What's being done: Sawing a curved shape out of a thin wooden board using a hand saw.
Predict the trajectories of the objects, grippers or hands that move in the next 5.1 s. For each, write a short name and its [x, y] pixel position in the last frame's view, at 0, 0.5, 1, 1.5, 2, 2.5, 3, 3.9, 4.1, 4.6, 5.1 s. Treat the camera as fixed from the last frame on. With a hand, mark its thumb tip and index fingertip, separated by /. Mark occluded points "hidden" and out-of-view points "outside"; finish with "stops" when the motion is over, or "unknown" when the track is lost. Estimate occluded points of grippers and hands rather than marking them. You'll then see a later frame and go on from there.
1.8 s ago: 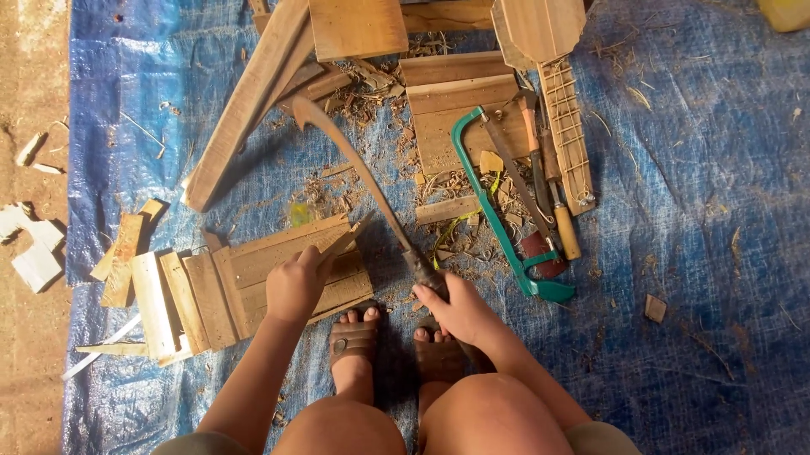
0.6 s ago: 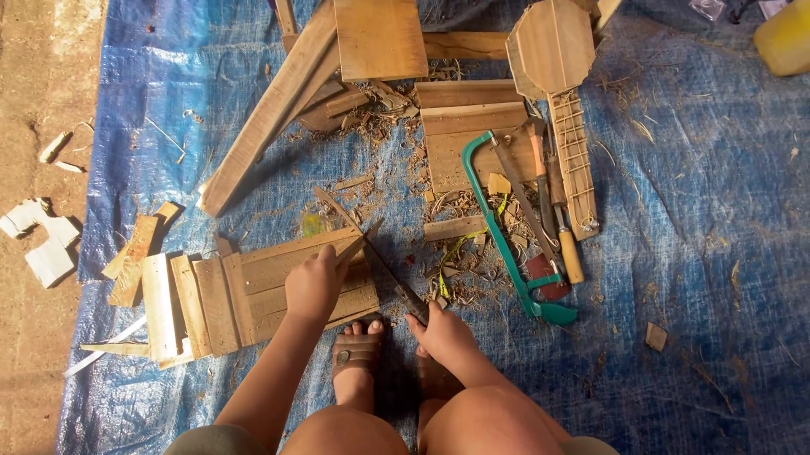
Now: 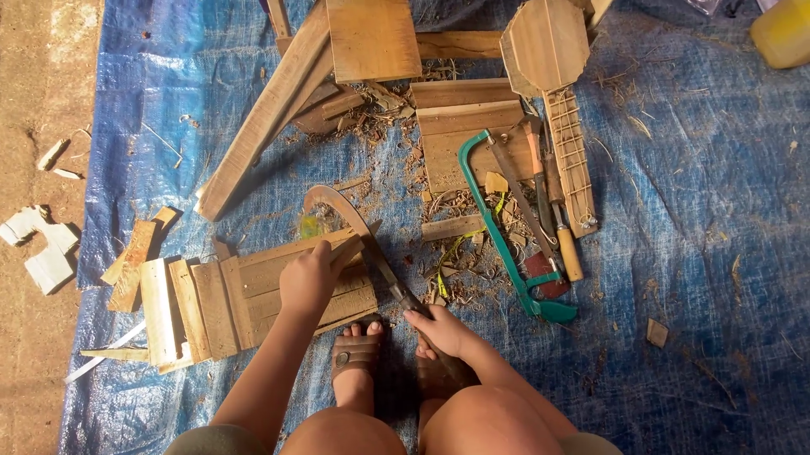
long curved billhook knife: [385, 269] [390, 267] [423, 211] [388, 272] [386, 271] [404, 222] [381, 273] [384, 271] [405, 212] [381, 267] [385, 270]
left hand: [345, 261]/[324, 264] [346, 262]/[320, 268] [349, 264]/[325, 273] [351, 268]/[326, 282] [343, 268]/[318, 280] [342, 266]/[318, 280] [341, 268]/[315, 283] [337, 265]/[308, 278] [335, 263]/[308, 277] [343, 263]/[315, 278] [339, 267]/[311, 284]
right hand: [408, 314]/[415, 331] [413, 322]/[413, 325] [436, 291]/[442, 283] [416, 328]/[425, 328] [410, 331]/[413, 332] [420, 312]/[428, 297] [415, 333]/[420, 331] [414, 330]/[422, 327] [426, 295]/[435, 285] [417, 336]/[420, 336] [416, 342]/[417, 338]

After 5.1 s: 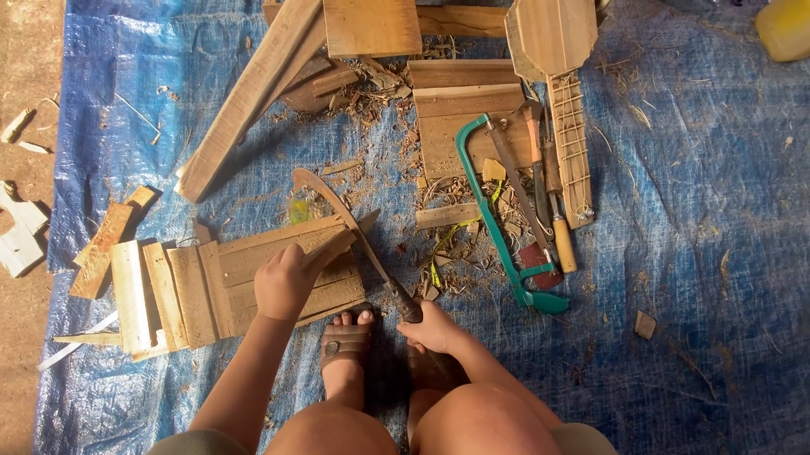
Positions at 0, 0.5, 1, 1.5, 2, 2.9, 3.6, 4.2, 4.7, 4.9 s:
long curved billhook knife: [373, 255] [388, 199] [374, 252] [381, 229] [385, 257] [386, 258] [388, 258] [425, 188] [385, 254] [389, 253]
thin rounded wooden board with a square tab: [329, 252] [338, 245] [334, 253] [341, 249] [343, 247] [338, 245] [342, 242] stops
left hand: [326, 252]/[297, 269] [339, 248]/[310, 264] [334, 254]/[304, 272] [343, 251]/[315, 262] [343, 252]/[317, 262] [336, 248]/[307, 259] [341, 248]/[315, 255] [345, 251]/[318, 262] stops
right hand: [404, 328]/[405, 324] [416, 294]/[421, 286] [411, 324]/[409, 321] [406, 307]/[416, 301] [422, 309]/[425, 333] [424, 327]/[431, 324] [417, 331]/[419, 332] [430, 285]/[443, 283] [423, 330]/[425, 328] [423, 338]/[423, 338]

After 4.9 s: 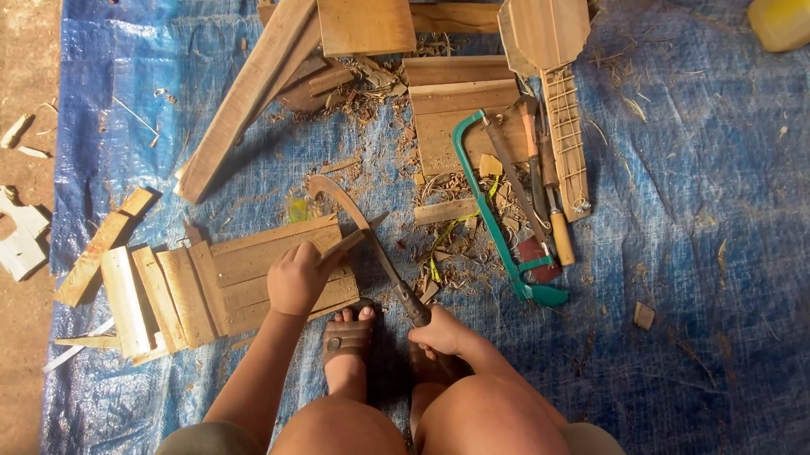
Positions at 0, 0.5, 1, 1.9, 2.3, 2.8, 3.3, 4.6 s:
long curved billhook knife: [382, 255] [392, 202] [377, 254] [386, 207] [381, 257] [407, 201] [373, 253] [380, 264]
thin rounded wooden board with a square tab: [339, 250] [338, 250] [335, 253] [334, 249] [334, 253] [334, 249] [329, 252] [328, 281]
left hand: [340, 253]/[310, 266] [337, 252]/[310, 266] [334, 258]/[305, 272] [336, 253]/[308, 268] [335, 255]/[300, 277] [333, 256]/[304, 266] [326, 256]/[296, 269] [308, 260]/[289, 269]
right hand: [418, 339]/[418, 339] [425, 303]/[427, 283] [417, 339]/[418, 339] [428, 278]/[423, 290] [412, 298]/[410, 309] [438, 272]/[432, 284] [410, 302]/[416, 321] [413, 310]/[423, 323]

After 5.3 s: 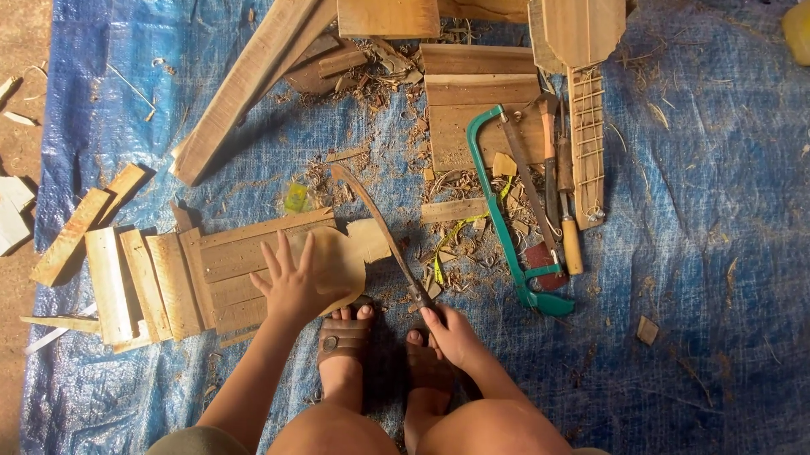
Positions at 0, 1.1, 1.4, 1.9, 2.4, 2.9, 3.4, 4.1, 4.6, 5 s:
long curved billhook knife: [396, 253] [420, 243] [414, 241] [417, 248] [430, 241] [428, 240] [411, 238] [387, 255] [375, 260] [374, 258]
thin rounded wooden board with a square tab: [329, 265] [332, 268] [335, 263] [330, 258] [327, 272] [327, 270] [307, 229] [315, 234] [321, 250] [316, 245]
left hand: [354, 291]/[311, 234] [351, 302]/[315, 242] [352, 306]/[321, 239] [311, 263]/[265, 218] [292, 256]/[292, 271] [293, 259]/[288, 277] [291, 241]/[271, 244] [306, 242]/[285, 242] [318, 247]/[295, 264] [310, 247]/[285, 258]
right hand: [428, 309]/[425, 320] [448, 300]/[452, 317] [438, 313]/[437, 317] [441, 315]/[441, 320] [451, 311]/[448, 318] [450, 312]/[447, 321] [437, 318]/[434, 314] [420, 323]/[420, 333] [406, 311]/[414, 328] [403, 315]/[409, 331]

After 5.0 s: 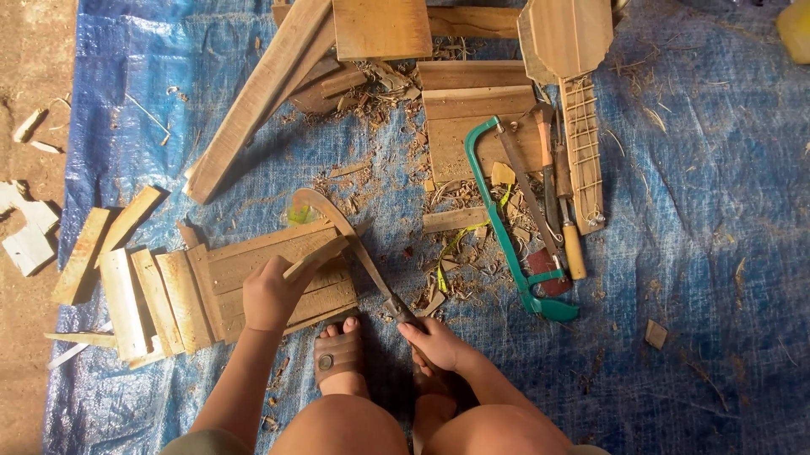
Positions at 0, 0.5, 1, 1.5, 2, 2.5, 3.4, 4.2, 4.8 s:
long curved billhook knife: [373, 272] [412, 206] [370, 263] [380, 263] [376, 263] [367, 271] [371, 263] [369, 262] [370, 246]
thin rounded wooden board with a square tab: [316, 260] [323, 254] [320, 257] [327, 253] [323, 252] [318, 263] [325, 257] [329, 260] [331, 254]
left hand: [311, 262]/[286, 273] [317, 258]/[289, 279] [316, 264]/[287, 279] [319, 259]/[288, 272] [311, 258]/[283, 269] [312, 267]/[291, 273] [325, 265]/[300, 277] [330, 267]/[307, 276] [329, 261]/[302, 270]
right hand: [402, 328]/[409, 344] [420, 299]/[426, 298] [403, 326]/[411, 336] [410, 326]/[409, 331] [405, 329]/[404, 331] [396, 336]/[408, 339] [403, 319]/[412, 334] [399, 317]/[408, 338] [398, 315]/[408, 324]

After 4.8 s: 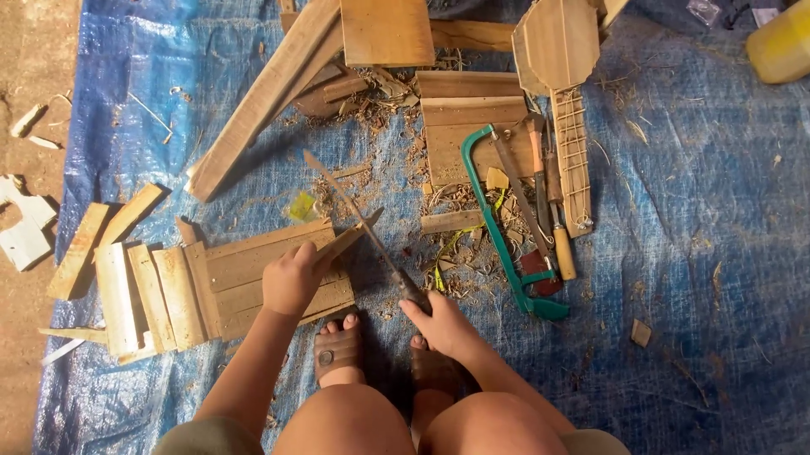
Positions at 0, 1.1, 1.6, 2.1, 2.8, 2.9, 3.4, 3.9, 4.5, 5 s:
long curved billhook knife: [375, 240] [378, 244] [371, 248] [373, 251] [378, 249] [377, 249] [380, 226] [381, 255] [376, 257] [380, 250]
left hand: [333, 257]/[307, 265] [336, 252]/[307, 265] [332, 250]/[308, 265] [327, 258]/[301, 249] [332, 248]/[313, 250] [332, 248]/[313, 251] [326, 251]/[311, 251] [342, 252]/[327, 254] [335, 254]/[313, 266] [341, 248]/[322, 248]
right hand: [403, 306]/[410, 315] [407, 301]/[413, 313] [401, 304]/[410, 324] [400, 306]/[420, 316] [406, 305]/[414, 321] [403, 306]/[409, 319] [407, 289]/[416, 290] [406, 306]/[415, 324] [405, 316]/[402, 327] [406, 309]/[414, 321]

